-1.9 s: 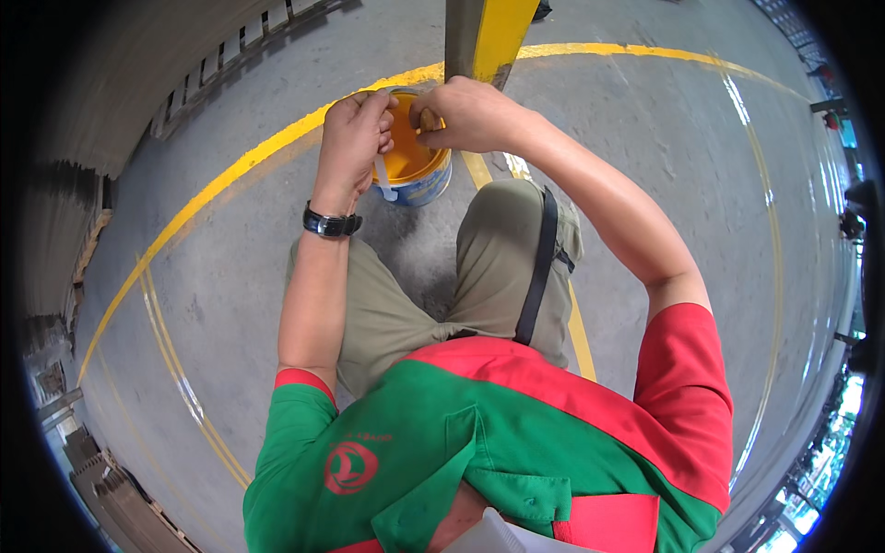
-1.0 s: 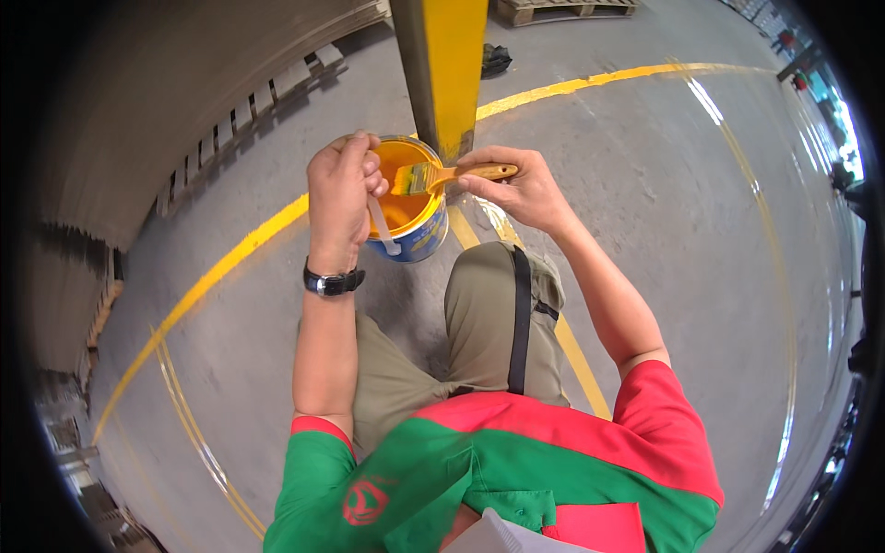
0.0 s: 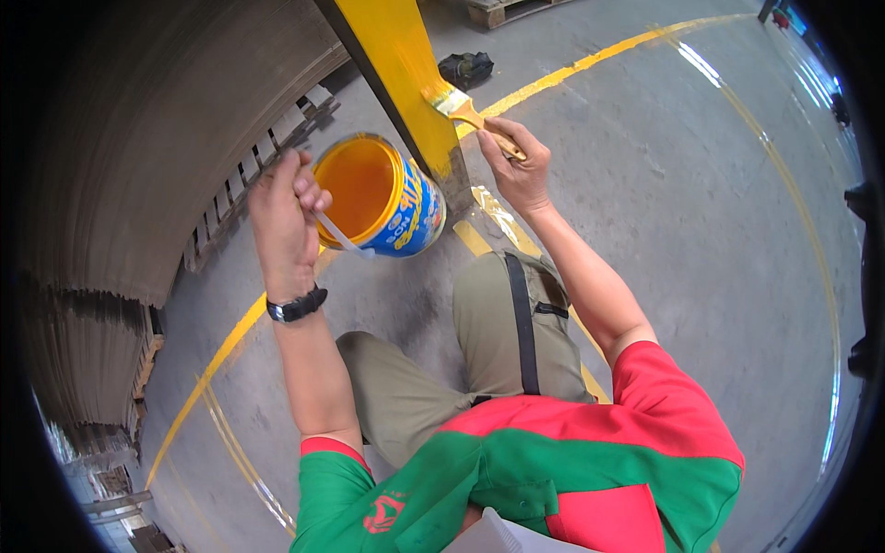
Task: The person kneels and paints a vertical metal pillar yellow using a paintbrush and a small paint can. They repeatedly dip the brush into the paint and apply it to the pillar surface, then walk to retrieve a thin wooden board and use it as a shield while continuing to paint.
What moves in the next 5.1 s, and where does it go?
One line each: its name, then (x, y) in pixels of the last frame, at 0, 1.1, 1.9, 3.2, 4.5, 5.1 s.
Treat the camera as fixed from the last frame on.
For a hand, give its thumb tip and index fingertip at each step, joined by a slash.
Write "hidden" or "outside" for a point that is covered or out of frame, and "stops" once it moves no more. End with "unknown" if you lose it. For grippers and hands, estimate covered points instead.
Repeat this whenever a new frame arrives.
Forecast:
blue can of yellow paint: (378, 196) (408, 271) (407, 275) (410, 272) (410, 270) (409, 264)
wooden-handled paintbrush: (473, 118) (490, 196) (487, 203) (494, 157) (474, 201) (415, 225)
left hand: (289, 152)/(307, 157) (370, 258)/(379, 264) (368, 266)/(377, 270) (375, 262)/(384, 264) (379, 263)/(389, 271) (378, 237)/(388, 243)
right hand: (481, 137)/(488, 125) (491, 193)/(495, 188) (485, 205)/(488, 201) (499, 174)/(504, 165) (468, 203)/(473, 198) (413, 233)/(411, 224)

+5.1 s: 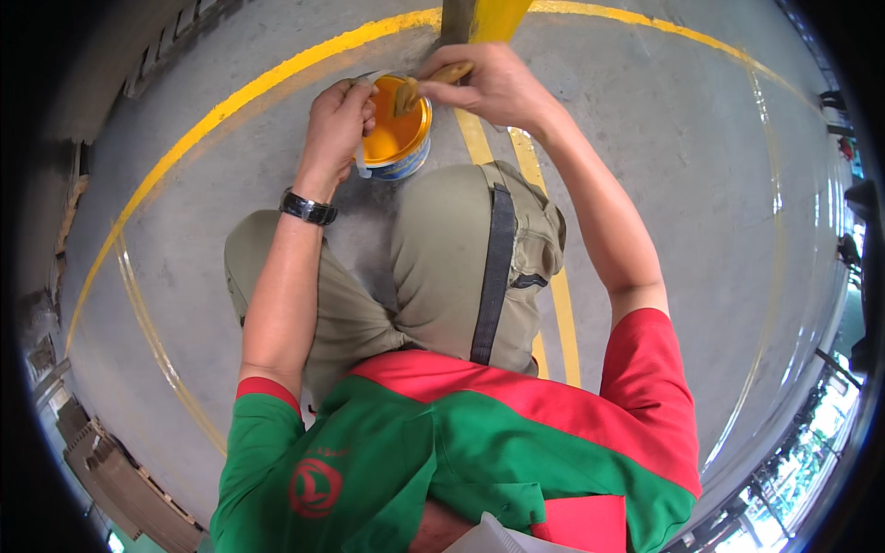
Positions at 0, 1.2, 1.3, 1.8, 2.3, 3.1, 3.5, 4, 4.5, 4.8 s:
blue can of yellow paint: (396, 131) (423, 91) (427, 80) (437, 89) (413, 97) (379, 147) stops
wooden-handled paintbrush: (431, 83) (475, 77) (485, 66) (494, 60) (536, 22) (513, 84) (567, 41) (513, 78) (505, 87) (501, 82)
left hand: (367, 81)/(377, 93) (401, 22)/(413, 34) (398, 11)/(412, 22) (400, 9)/(414, 19) (372, 49)/(382, 58) (335, 113)/(347, 120) (339, 114)/(350, 125) (346, 118)/(354, 132) stops
right hand: (425, 93)/(426, 80) (486, 82)/(485, 70) (505, 74)/(501, 65) (545, 57)/(523, 68) (542, 27)/(540, 24) (505, 86)/(514, 87) (556, 62)/(573, 55) (507, 80)/(513, 78) (500, 96)/(510, 92) (497, 86)/(503, 86)

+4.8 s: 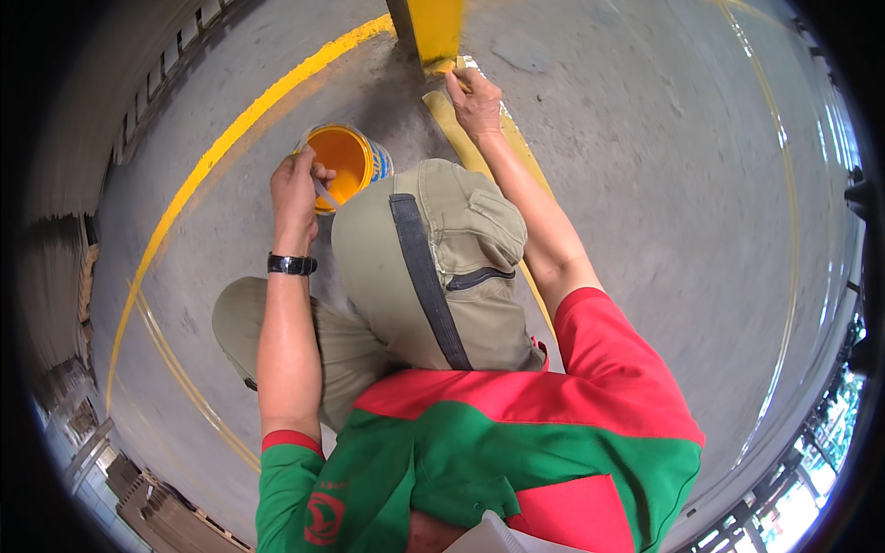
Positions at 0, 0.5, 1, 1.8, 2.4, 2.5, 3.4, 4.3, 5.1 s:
wooden-handled paintbrush: (451, 72) (449, 84) (450, 82) (457, 74) (461, 65) (468, 60) (462, 67) (478, 54) (464, 51)
right hand: (447, 76)/(455, 75) (447, 84)/(456, 85) (449, 81)/(458, 82) (453, 78)/(462, 76) (458, 62)/(466, 59) (471, 62)/(477, 61) (465, 66)/(472, 64) (477, 54)/(483, 50) (464, 42)/(471, 41)

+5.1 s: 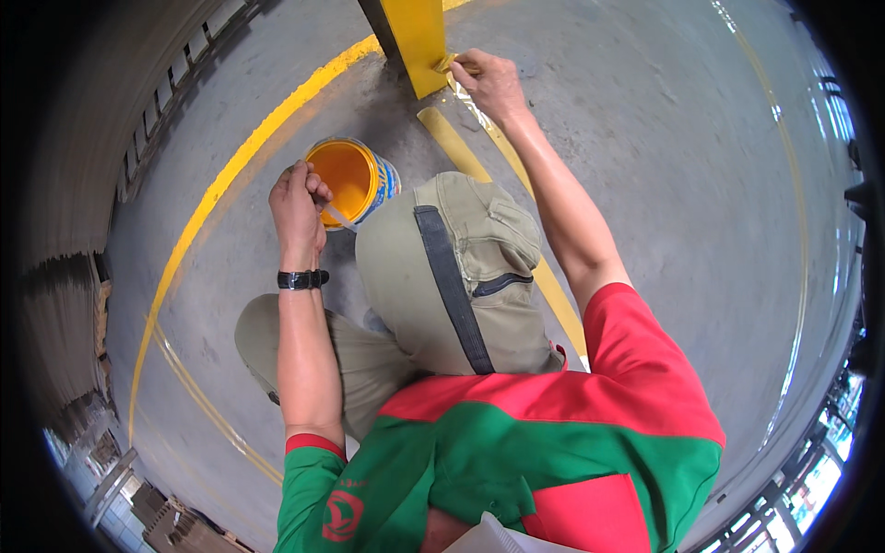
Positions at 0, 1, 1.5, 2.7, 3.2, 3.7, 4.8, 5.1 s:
blue can of yellow paint: (353, 182) (376, 162) (354, 127) (338, 148) (340, 182) stops
wooden-handled paintbrush: (455, 65) (382, 143) (401, 104) (463, 48) (460, 57) (447, 80) stops
left hand: (301, 164)/(313, 170) (340, 113)/(354, 121) (305, 85)/(321, 90) (285, 125)/(300, 128) (289, 159)/(303, 162) (301, 161)/(313, 171) (312, 164)/(323, 176) (314, 163)/(323, 177)
right hand: (453, 57)/(460, 54) (388, 144)/(382, 135) (428, 112)/(423, 102) (473, 55)/(475, 52) (464, 59)/(468, 58) (445, 75)/(452, 73) (442, 75)/(449, 72) (443, 83)/(451, 80)

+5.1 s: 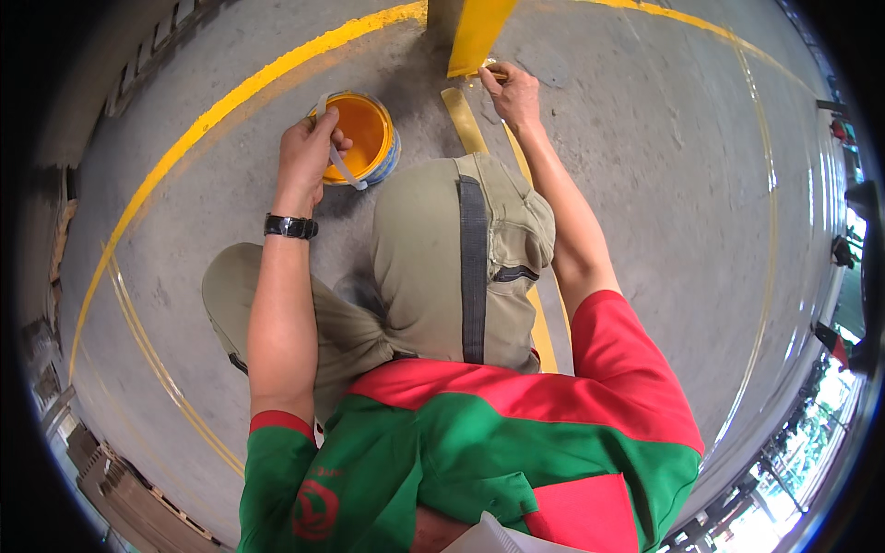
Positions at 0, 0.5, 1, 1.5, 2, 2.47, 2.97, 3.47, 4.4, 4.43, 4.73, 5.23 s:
wooden-handled paintbrush: (488, 69) (489, 71) (499, 40) (505, 52) outside hidden hidden hidden hidden hidden hidden hidden
right hand: (482, 68)/(489, 68) (484, 67)/(491, 66) (504, 40)/(510, 37) (513, 48)/(519, 46) outside unknown

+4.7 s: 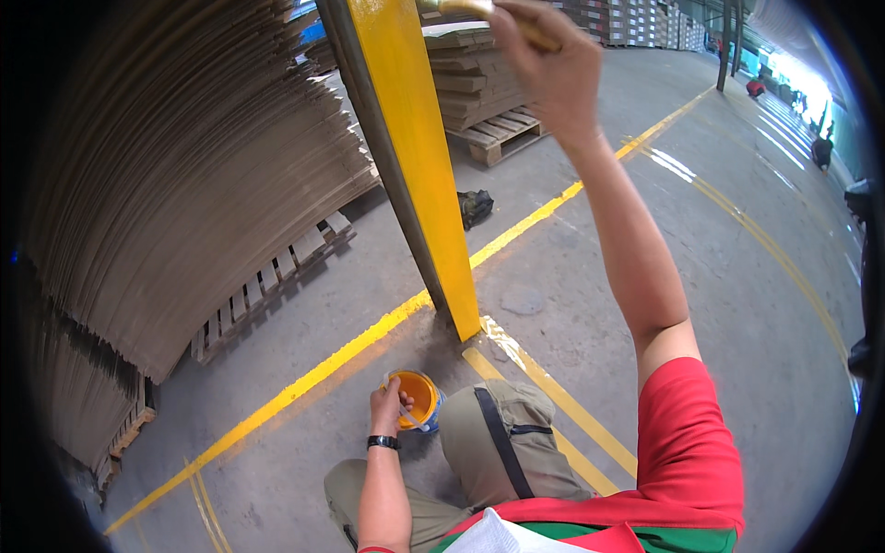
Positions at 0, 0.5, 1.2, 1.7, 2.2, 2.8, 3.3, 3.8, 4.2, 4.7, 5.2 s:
wooden-handled paintbrush: (491, 12) (477, 69) (467, 51) (457, 51) outside outside outside outside outside outside outside
right hand: (491, 22)/(497, 11) (481, 75)/(485, 63) (491, 100)/(477, 73) (479, 96)/(466, 69) (460, 32)/(449, 4) (446, 0)/outside outside outside outside outside outside

